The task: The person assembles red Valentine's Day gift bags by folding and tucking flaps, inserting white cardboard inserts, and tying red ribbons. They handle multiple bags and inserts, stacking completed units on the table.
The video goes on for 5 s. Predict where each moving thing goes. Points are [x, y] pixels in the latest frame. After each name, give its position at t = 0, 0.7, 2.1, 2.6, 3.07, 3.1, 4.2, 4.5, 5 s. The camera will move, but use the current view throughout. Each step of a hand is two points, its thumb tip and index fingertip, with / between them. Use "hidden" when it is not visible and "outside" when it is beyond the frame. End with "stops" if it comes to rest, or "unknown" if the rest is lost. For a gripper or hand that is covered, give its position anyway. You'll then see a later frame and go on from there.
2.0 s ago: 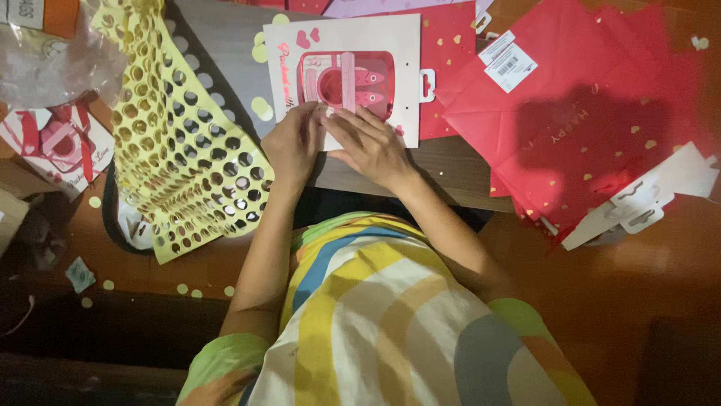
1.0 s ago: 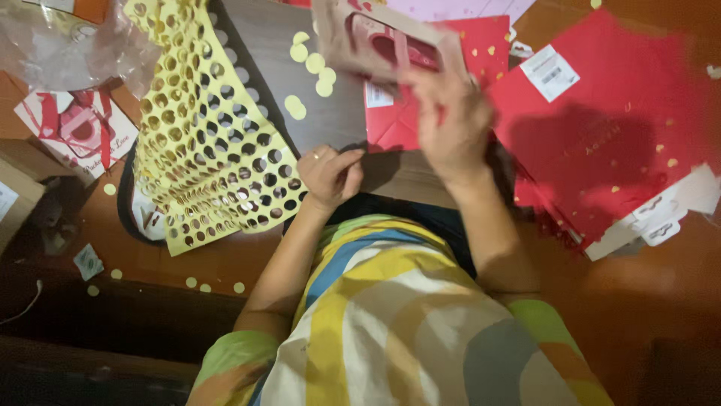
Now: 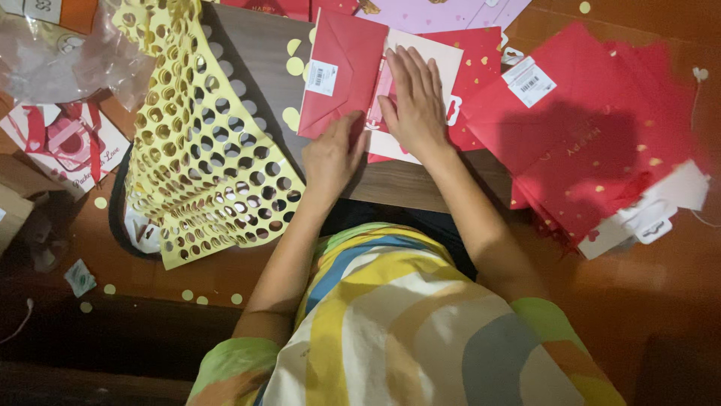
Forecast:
cream gift bag with pink toaster print: [377, 86] [368, 92] [389, 97] stops
left hand: [366, 134]/[356, 113] [403, 160]/[399, 146] [375, 120]/[373, 106] [380, 130]/[373, 127] [384, 129]/[376, 128] [384, 129]/[376, 127] [377, 136]/[383, 104] [377, 138]/[386, 104] [379, 132]/[385, 122]
right hand: [381, 100]/[393, 51] [412, 167]/[464, 87] [423, 160]/[452, 101] [402, 118]/[398, 107] [405, 119]/[397, 107] [405, 119]/[397, 106] [403, 119]/[399, 105] [396, 114]/[398, 105] [389, 112]/[395, 105]

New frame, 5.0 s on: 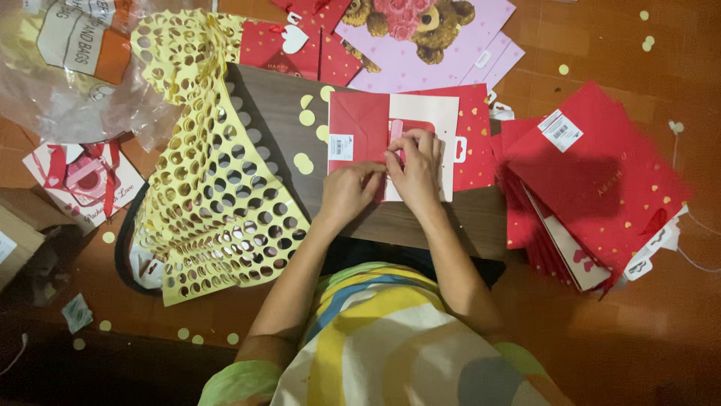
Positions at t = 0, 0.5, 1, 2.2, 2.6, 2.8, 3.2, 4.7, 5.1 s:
cream gift bag with pink toaster print: [392, 141] [391, 142] [390, 147] [388, 158] [388, 160] [396, 151] hidden [575, 166] [575, 166]
left hand: [379, 175]/[385, 166] [382, 153]/[388, 139] [375, 165]/[378, 149] [363, 178]/[369, 157] [339, 179]/[347, 167] [314, 176]/[322, 166] [406, 197]/[412, 189] [373, 164]/[397, 157] [384, 180]/[399, 160]
right hand: [388, 157]/[394, 151] [389, 161]/[391, 157] [391, 166]/[393, 159] [381, 203]/[391, 172] [390, 215]/[383, 188] [417, 192]/[417, 173] unknown

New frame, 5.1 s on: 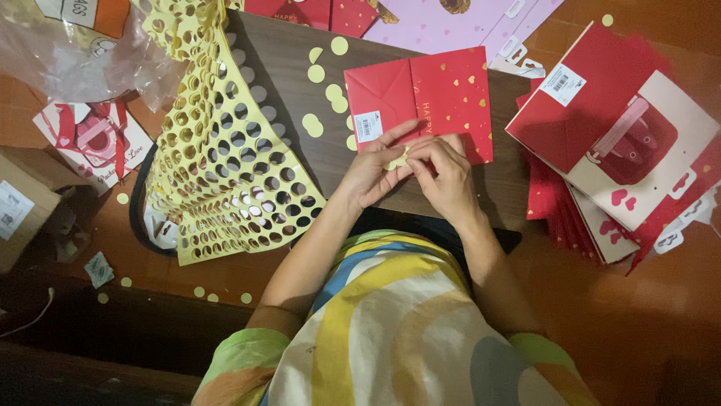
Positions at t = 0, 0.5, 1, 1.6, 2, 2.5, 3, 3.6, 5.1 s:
red gift bag with gold hearts: [419, 107] [419, 107] [419, 107] [419, 107] [419, 107] [419, 116] [418, 115] [417, 116] [421, 139]
bunch of yellow paper circles: [397, 159] [399, 164] [400, 167] [409, 177] [404, 174] hidden hidden hidden [362, 151]
left hand: [400, 144]/[417, 123] [404, 151]/[416, 125] [400, 148]/[420, 141] [406, 168]/[419, 165] [402, 167]/[414, 165] [409, 171]/[412, 139] [408, 171]/[412, 137] [410, 157]/[411, 114] [365, 131]/[377, 122]
right hand: [410, 162]/[414, 159] [417, 170]/[422, 165] [415, 156]/[420, 154] [416, 171]/[423, 170] [442, 150]/[446, 149] [443, 118]/[432, 122] [438, 120]/[429, 119] [441, 126]/[434, 107] [393, 213]/[413, 153]

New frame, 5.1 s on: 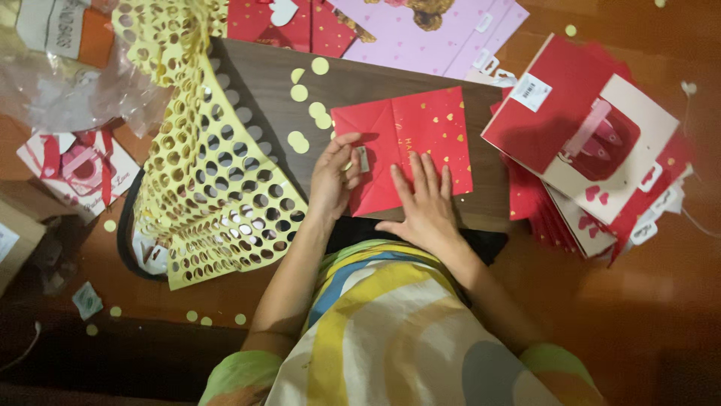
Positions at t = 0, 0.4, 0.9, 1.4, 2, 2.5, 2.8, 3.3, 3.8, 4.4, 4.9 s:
cream gift bag with pink toaster print: [580, 127] [580, 127] [580, 127] [580, 127] [580, 127] [571, 135] [566, 149] [533, 159] [493, 163] [482, 163] [430, 165]
red gift bag with gold hearts: [402, 151] [387, 172] [601, 165] [622, 204] [622, 204] [619, 219] [623, 228] [597, 227] [571, 225] [566, 221] [526, 201]
stack of red and cream gift bags: [591, 169] [591, 169] [591, 169] [591, 169] [547, 195] [540, 202] [537, 209] [532, 205] [532, 203] [533, 198] [500, 165]
left hand: [349, 147]/[359, 138] [333, 160]/[344, 153] [400, 144]/[423, 129] [479, 110]/[498, 108] [611, 146]/[572, 127] [570, 189]/[542, 140] [549, 198]/[547, 143] [540, 194]/[565, 175] [543, 203]/[570, 181] [545, 196]/[572, 172] [507, 167]/[523, 132]
right hand: [381, 224]/[397, 165] [393, 219]/[379, 190] [530, 215]/[548, 186] [429, 216]/[451, 194] [463, 248]/[445, 223] [480, 269]/[467, 233] [482, 270]/[475, 230] [489, 254]/[481, 228] [477, 262]/[479, 243] [485, 251]/[486, 233] [472, 245]/[464, 218]

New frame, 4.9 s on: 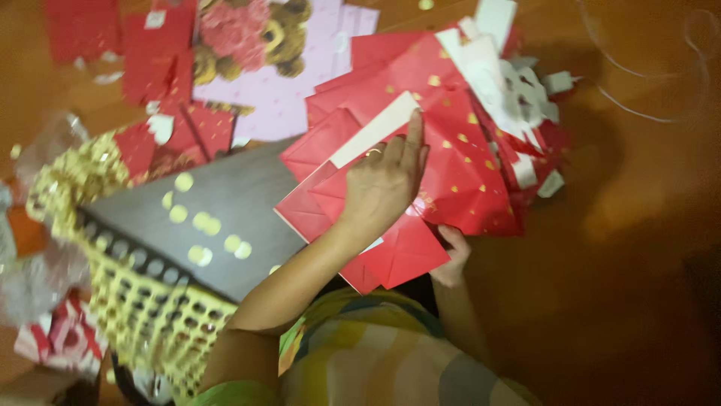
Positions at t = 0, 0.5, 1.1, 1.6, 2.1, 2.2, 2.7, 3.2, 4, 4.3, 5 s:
cream gift bag with pink toaster print: [321, 197] [261, 246] [242, 241] [338, 296] [339, 290] stops
red gift bag with gold hearts: [417, 194] [336, 226] [305, 192] [294, 217] [317, 256] stops
stack of red and cream gift bags: [411, 152] [313, 190] [280, 184] [278, 196] [263, 189] stops
red gift bag with gold hearts and ribbon handle: hidden [499, 124] [499, 124] [499, 124] [499, 124] [508, 120] [519, 106] [296, 122] [294, 139] stops
bunch of yellow paper circles: hidden hidden hidden hidden hidden hidden hidden hidden [252, 217] [267, 211] [251, 212]
left hand: [421, 149]/[412, 113] [325, 185]/[288, 162] [311, 202]/[275, 178] [311, 192]/[281, 164] [313, 193]/[283, 165] [314, 190]/[285, 163] [322, 179]/[293, 149] [236, 204]/[227, 190] [253, 171]/[275, 154] [265, 170]/[291, 144] [294, 198]/[301, 182]
right hand: [446, 227]/[428, 204] [401, 176]/[384, 172] [363, 138]/[367, 97] [337, 198]/[332, 139] [406, 145]/[437, 104] [419, 140]/[460, 103] [461, 111]/[466, 80] [405, 178]/[395, 171] [324, 192]/[310, 174] [300, 213]/[281, 184] [280, 201]/[259, 190]

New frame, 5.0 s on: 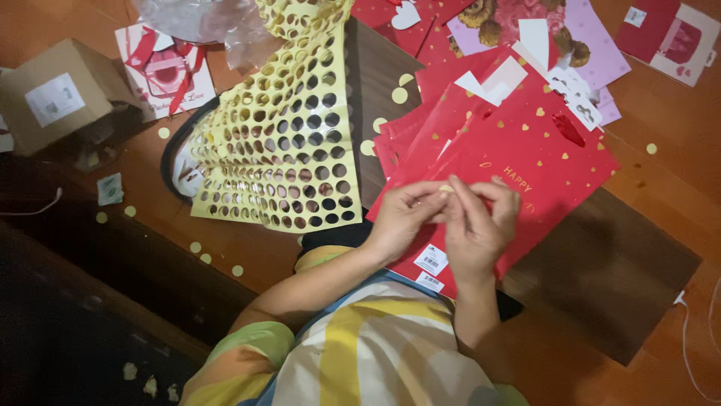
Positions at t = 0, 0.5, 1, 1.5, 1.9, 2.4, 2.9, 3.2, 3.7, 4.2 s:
stack of red and cream gift bags: [473, 158] [473, 158] [473, 158] [473, 158] [473, 158] [473, 158] [473, 158] [473, 158] [483, 198] [592, 228]
red gift bag with gold hearts and ribbon handle: [520, 175] [520, 175] [520, 175] [520, 175] [520, 175] [503, 205] [502, 205] [492, 197] [501, 198] [572, 209]
bunch of yellow paper circles: [446, 189] [315, 187] [225, 186] [244, 251] stops
left hand: [440, 195]/[453, 189] [311, 157]/[318, 146] [247, 181]/[237, 181] [238, 199]/[225, 202] [401, 187]/[406, 137] [479, 231]/[507, 190] [471, 214]/[465, 152] [476, 210]/[466, 149] [483, 201]/[477, 134] [491, 200]/[455, 132]
right hand: [447, 194]/[452, 175] [332, 183]/[322, 128] [313, 219]/[298, 177] [318, 224]/[304, 178] [416, 193]/[433, 143] [486, 236]/[523, 203] [495, 223]/[574, 212] [487, 215]/[559, 198] [514, 219]/[584, 203] [590, 249]/outside

